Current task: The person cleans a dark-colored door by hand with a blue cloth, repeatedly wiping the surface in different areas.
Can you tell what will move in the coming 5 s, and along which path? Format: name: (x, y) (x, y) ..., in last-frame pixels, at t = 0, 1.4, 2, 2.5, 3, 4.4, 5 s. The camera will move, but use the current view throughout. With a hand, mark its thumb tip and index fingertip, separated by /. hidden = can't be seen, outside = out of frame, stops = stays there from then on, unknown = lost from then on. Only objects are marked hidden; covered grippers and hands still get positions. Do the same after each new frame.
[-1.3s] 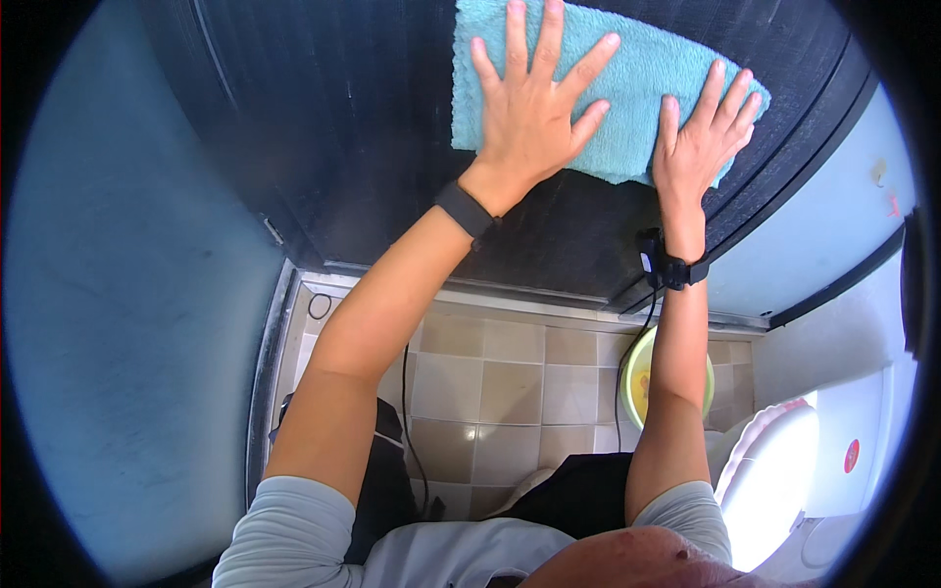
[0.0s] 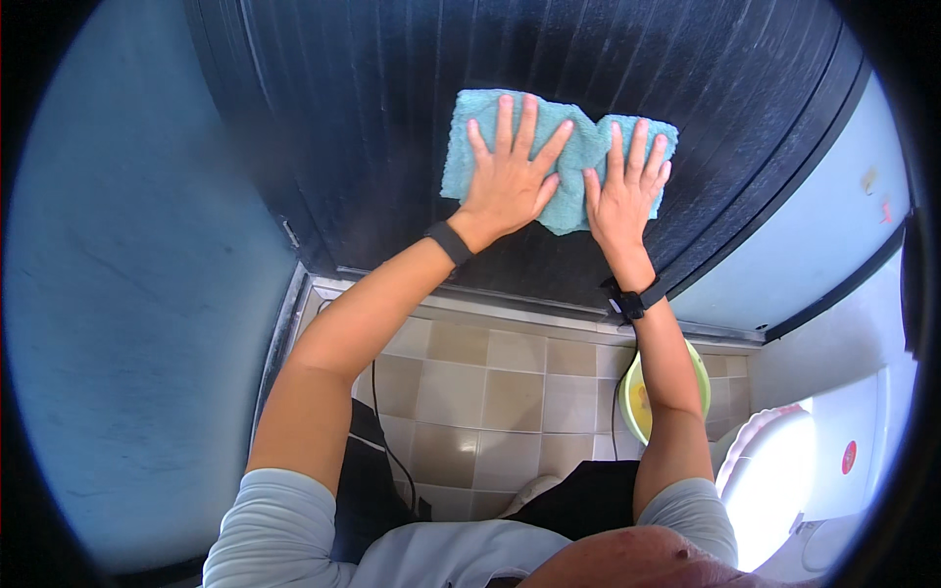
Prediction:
light blue cloth: (562, 159) (453, 107) (548, 177) (560, 90) (440, 97) (469, 58) (469, 191)
left hand: (553, 175)/(569, 122) (442, 97)/(436, 42) (550, 192)/(572, 148) (565, 97)/(580, 44) (419, 98)/(402, 45) (442, 39)/outside (456, 214)/(462, 170)
right hand: (584, 165)/(609, 122) (475, 109)/(495, 57) (573, 197)/(598, 159) (609, 101)/(647, 60) (470, 86)/(478, 33) (515, 34)/outside (496, 211)/(493, 177)

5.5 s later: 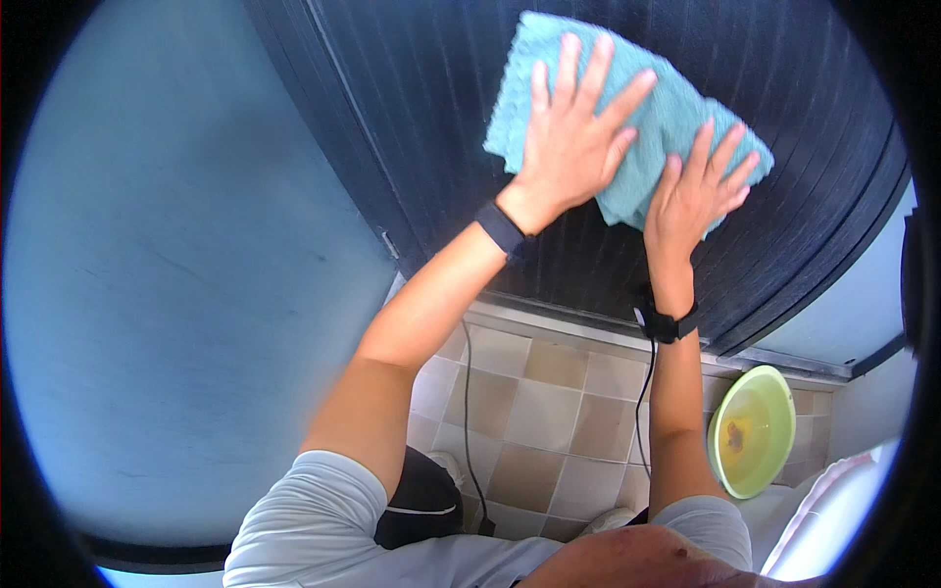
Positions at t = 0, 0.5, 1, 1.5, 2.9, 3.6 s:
light blue cloth: (629, 123) (504, 148) (549, 242) (544, 143) (541, 164) (625, 205)
left hand: (626, 131)/(647, 80) (483, 143)/(446, 77) (535, 250)/(527, 199) (529, 117)/(486, 51) (537, 131)/(498, 65) (628, 202)/(634, 137)
right hand: (666, 151)/(697, 113) (521, 161)/(529, 111) (571, 263)/(578, 234) (566, 161)/(578, 112) (557, 180)/(582, 136) (652, 240)/(692, 219)

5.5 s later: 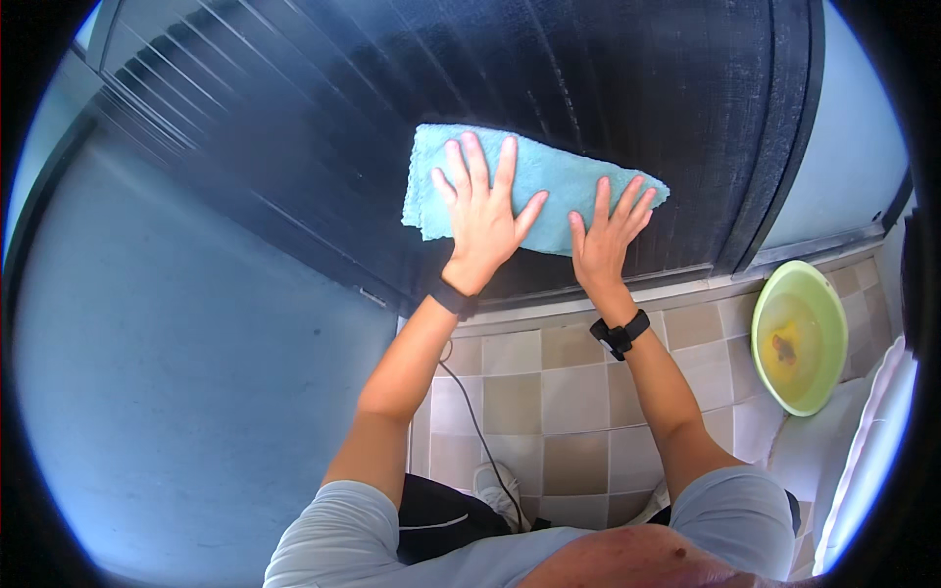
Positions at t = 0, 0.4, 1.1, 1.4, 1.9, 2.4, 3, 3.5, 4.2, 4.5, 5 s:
light blue cloth: (529, 188) (484, 176) (545, 125) (570, 171) (506, 193) (492, 137) (566, 157) (528, 188) (586, 179) (611, 94) (460, 92)
left hand: (542, 194)/(505, 134) (495, 167)/(439, 107) (564, 111)/(502, 32) (593, 178)/(586, 117) (512, 191)/(479, 135) (491, 111)/(411, 55) (592, 159)/(576, 92) (541, 191)/(518, 136) (606, 190)/(600, 134) (647, 92)/(620, 20) (446, 83)/(361, 49)

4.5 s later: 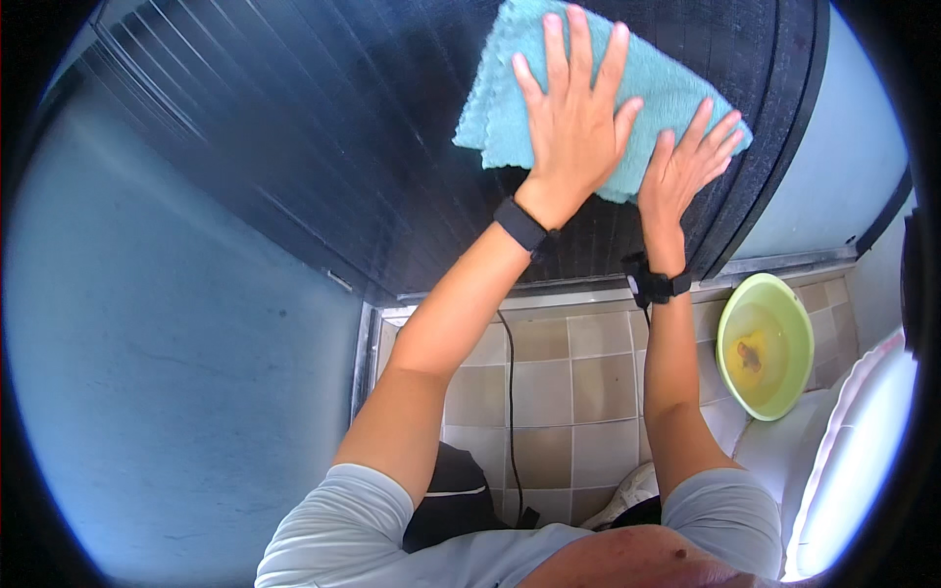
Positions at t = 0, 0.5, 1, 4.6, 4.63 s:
light blue cloth: (600, 100) (450, 85) (475, 201) (550, 199) (555, 196)
left hand: (637, 103)/(620, 30) (436, 73)/(355, 31) (469, 212)/(433, 166) (556, 217)/(550, 166) (565, 215)/(561, 165)
right hand: (660, 126)/(703, 97) (498, 53)/outside (496, 195)/(491, 153) (589, 201)/(591, 157) (601, 200)/(606, 154)

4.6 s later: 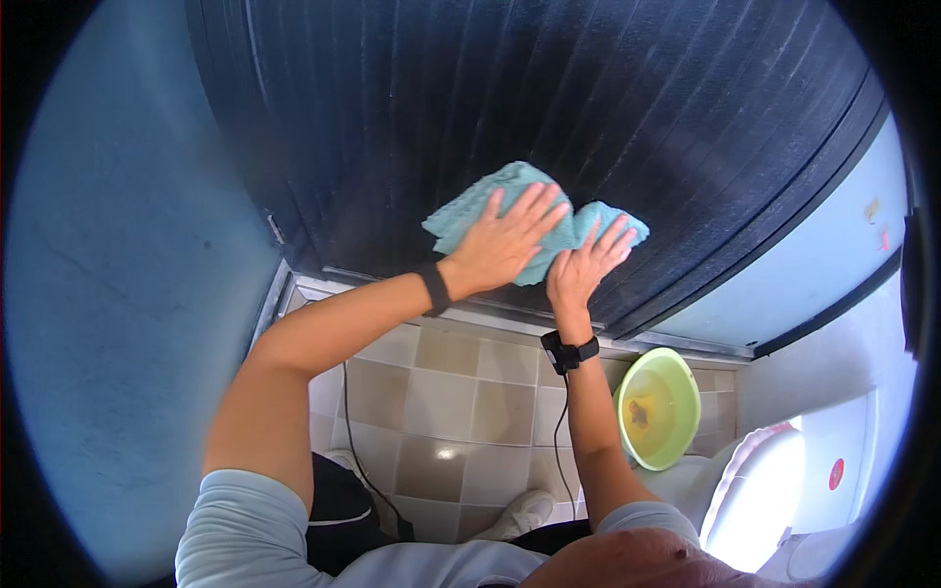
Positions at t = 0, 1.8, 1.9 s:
light blue cloth: (535, 223) (462, 142) (468, 131)
left hand: (537, 243)/(558, 200) (452, 160)/(439, 95) (457, 145)/(442, 76)
right hand: (569, 242)/(595, 207) (490, 139)/(483, 88) (496, 127)/(492, 75)

